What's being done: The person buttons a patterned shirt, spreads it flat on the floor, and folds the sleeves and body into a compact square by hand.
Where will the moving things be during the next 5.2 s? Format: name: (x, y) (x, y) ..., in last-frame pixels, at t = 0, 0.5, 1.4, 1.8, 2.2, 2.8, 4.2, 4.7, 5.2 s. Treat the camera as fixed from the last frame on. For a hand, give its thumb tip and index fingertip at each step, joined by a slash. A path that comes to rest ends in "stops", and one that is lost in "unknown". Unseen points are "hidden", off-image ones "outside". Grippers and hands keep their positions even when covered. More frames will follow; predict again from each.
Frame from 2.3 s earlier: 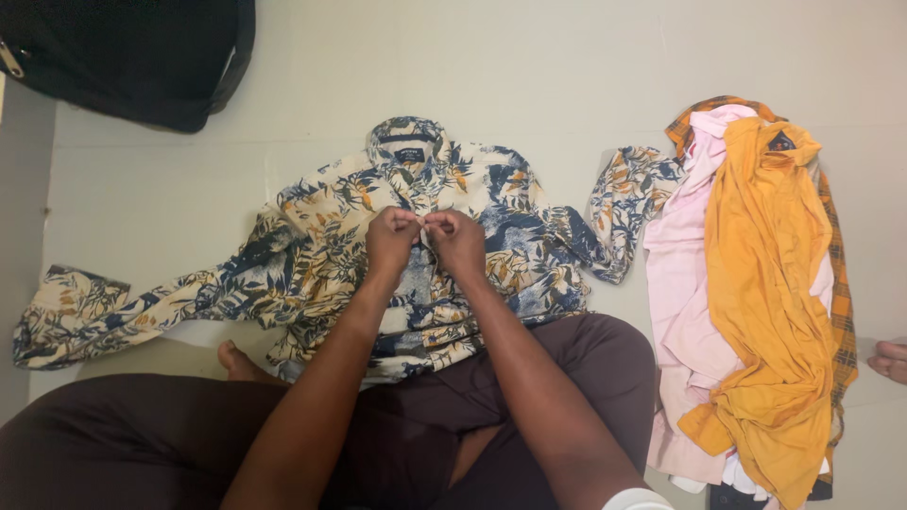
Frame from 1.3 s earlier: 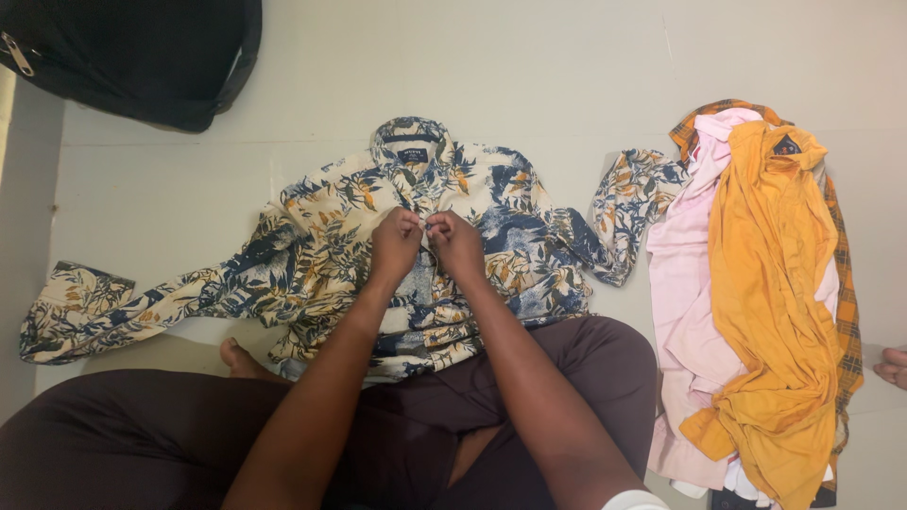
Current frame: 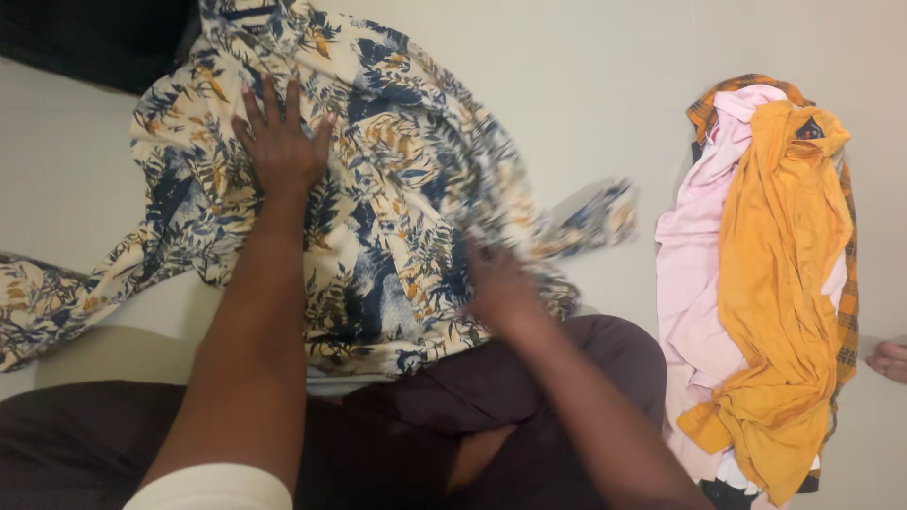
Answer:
leaf-patterned long-sleeve shirt: (347, 213) (378, 189) (371, 185) (317, 280) (379, 214) (376, 166) (394, 200) (402, 194) (410, 191)
left hand: (330, 116)/(291, 79) (319, 150)/(263, 121) (218, 231)/(229, 219) (12, 175)/(6, 150) (176, 127)/(105, 67) (325, 291)/(326, 225) (267, 212)/(211, 167) (257, 206)/(199, 168) (245, 252)/(242, 246)
right hand: (466, 307)/(476, 242) (512, 187)/(515, 154) (474, 244)/(467, 219) (402, 463)/(398, 454) (619, 137)/(629, 129) (523, 220)/(536, 188) (514, 203)/(526, 178) (537, 178)/(552, 152) (601, 220)/(629, 221)

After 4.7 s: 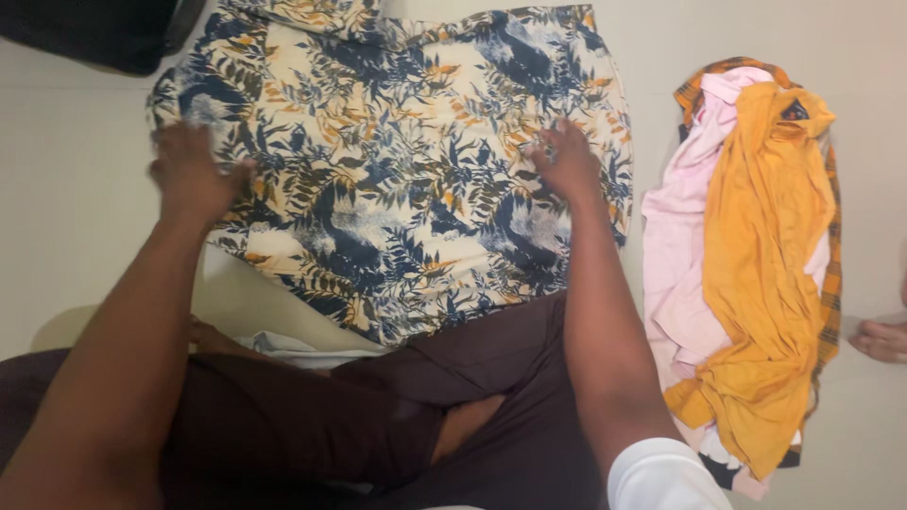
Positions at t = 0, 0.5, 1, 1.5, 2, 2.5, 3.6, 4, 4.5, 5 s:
leaf-patterned long-sleeve shirt: (397, 163) (405, 161) (414, 167) (403, 167) (410, 157) (416, 146) (408, 145) (405, 140) (399, 145) (397, 147)
left hand: (249, 168)/(189, 125) (236, 215)/(233, 209) (238, 201)/(236, 193) (213, 239)/(183, 233) (293, 155)/(263, 131) outside (310, 109)/(269, 66) (303, 109)/(266, 66) (303, 111)/(267, 71) (293, 111)/(260, 72)
right hand: (532, 153)/(548, 128) (591, 199)/(618, 202) (607, 202)/(613, 188) (627, 185)/(647, 176) (532, 151)/(564, 123) (500, 172)/(516, 121) (565, 89)/(586, 61) (403, 87)/(391, 44) (450, 142)/(447, 101) (593, 89)/(616, 52)

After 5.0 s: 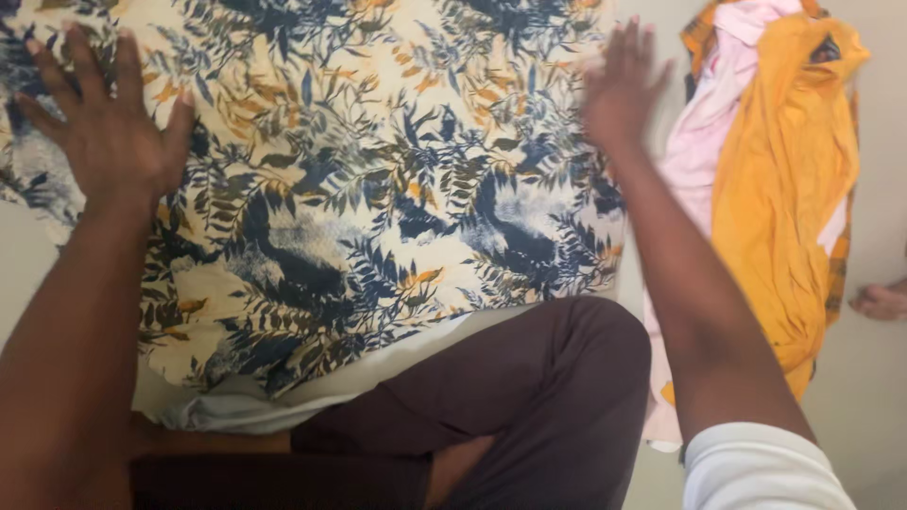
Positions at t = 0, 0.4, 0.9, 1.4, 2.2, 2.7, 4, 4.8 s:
leaf-patterned long-sleeve shirt: (340, 149) (337, 157) (375, 171) (393, 154) (377, 156) (356, 172) (353, 187) (349, 173)
left hand: (179, 104)/(116, 42) (172, 106)/(111, 44) (137, 233)/(68, 187) (127, 234)/(107, 234) outside (42, 132)/outside (91, 321)/(27, 284) (23, 343)/(1, 300)
right hand: (590, 66)/(622, 16) (576, 174)/(581, 127) (566, 191)/(588, 171) (422, 282)/(432, 276) (400, 263)/(431, 278) (378, 278)/(405, 283) (582, 278)/(583, 269) (633, 277)/(629, 268)

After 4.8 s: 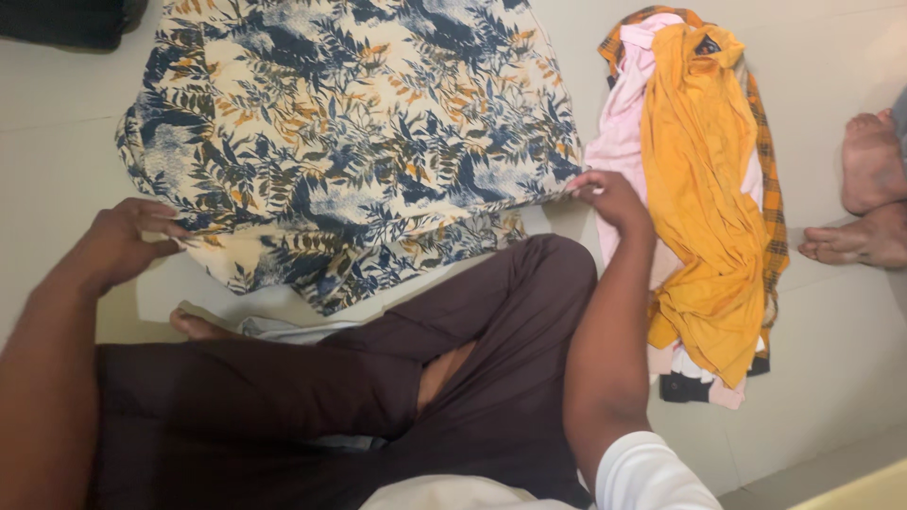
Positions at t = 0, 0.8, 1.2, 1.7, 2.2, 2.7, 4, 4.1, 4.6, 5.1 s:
leaf-patterned long-sleeve shirt: (361, 127) (374, 115) (356, 114) (343, 115) (345, 118) (363, 111) (349, 117) (348, 117) (342, 118) (338, 117)
left hand: (177, 246)/(166, 222) (217, 191)/(207, 185) (213, 194)/(206, 197) (192, 205)/(190, 209) (196, 190)/(177, 192) (149, 179)/(174, 198) (201, 168)/(198, 178) (204, 171)/(199, 181) (230, 166)/(217, 169) (218, 166)/(197, 163)
right hand: (577, 195)/(573, 189) (414, 275)/(398, 256) (456, 115)/(435, 110) (591, 116)/(583, 113) (543, 142)/(559, 138) (558, 132)/(566, 124) (545, 103)/(553, 105) (545, 104)/(557, 109) (527, 105)/(539, 105) (527, 100)/(541, 89)

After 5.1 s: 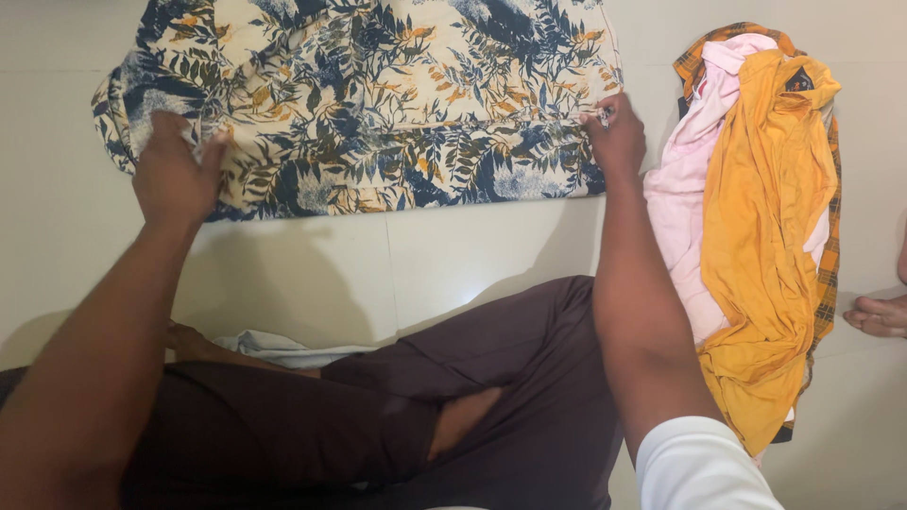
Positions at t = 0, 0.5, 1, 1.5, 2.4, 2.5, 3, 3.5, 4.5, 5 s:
leaf-patterned long-sleeve shirt: (368, 99) (384, 97) (381, 93) (377, 98) (384, 102) (386, 106) (379, 98) (386, 96) (391, 111) (386, 120)
left hand: (219, 138)/(192, 131) (313, 181)/(292, 126) (312, 182)/(288, 120) (308, 184)/(282, 121) (238, 150)/(158, 128) (237, 148)/(157, 122) (252, 131)/(176, 106) (237, 130)/(156, 99) (256, 146)/(177, 126) (277, 169)/(199, 142)
right hand: (585, 112)/(603, 102) (427, 180)/(424, 130) (590, 133)/(612, 94) (549, 134)/(575, 91) (563, 145)/(588, 104) (563, 144)/(587, 103) (424, 181)/(425, 125) (562, 144)/(577, 100) (558, 163)/(573, 119) (542, 168)/(558, 150)

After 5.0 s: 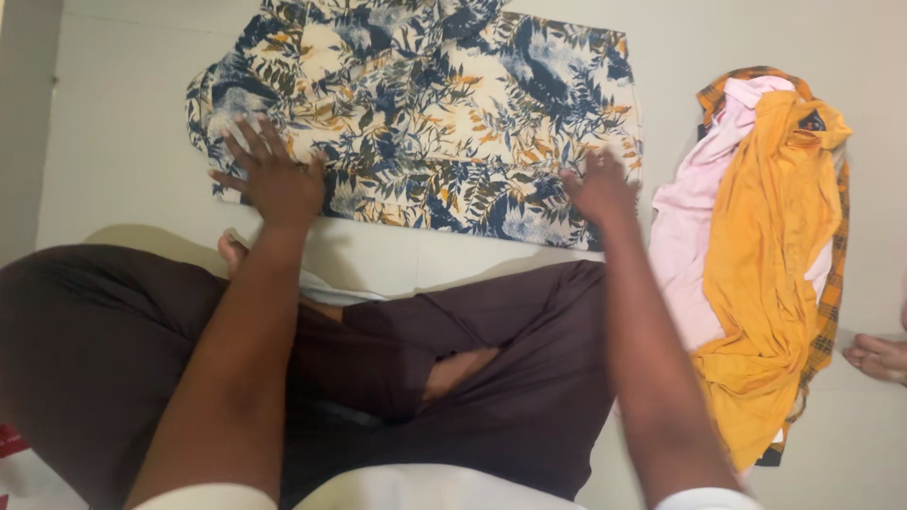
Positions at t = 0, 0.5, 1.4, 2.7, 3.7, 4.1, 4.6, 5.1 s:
left hand: (324, 156)/(263, 125) (356, 111)/(338, 100) unknown
right hand: (562, 185)/(580, 172) (520, 170)/(532, 170) (547, 123)/(547, 108) (631, 107)/(635, 92) (669, 166)/(649, 164) (618, 194)/(619, 176) (631, 212)/(635, 186) (623, 217)/(628, 200)

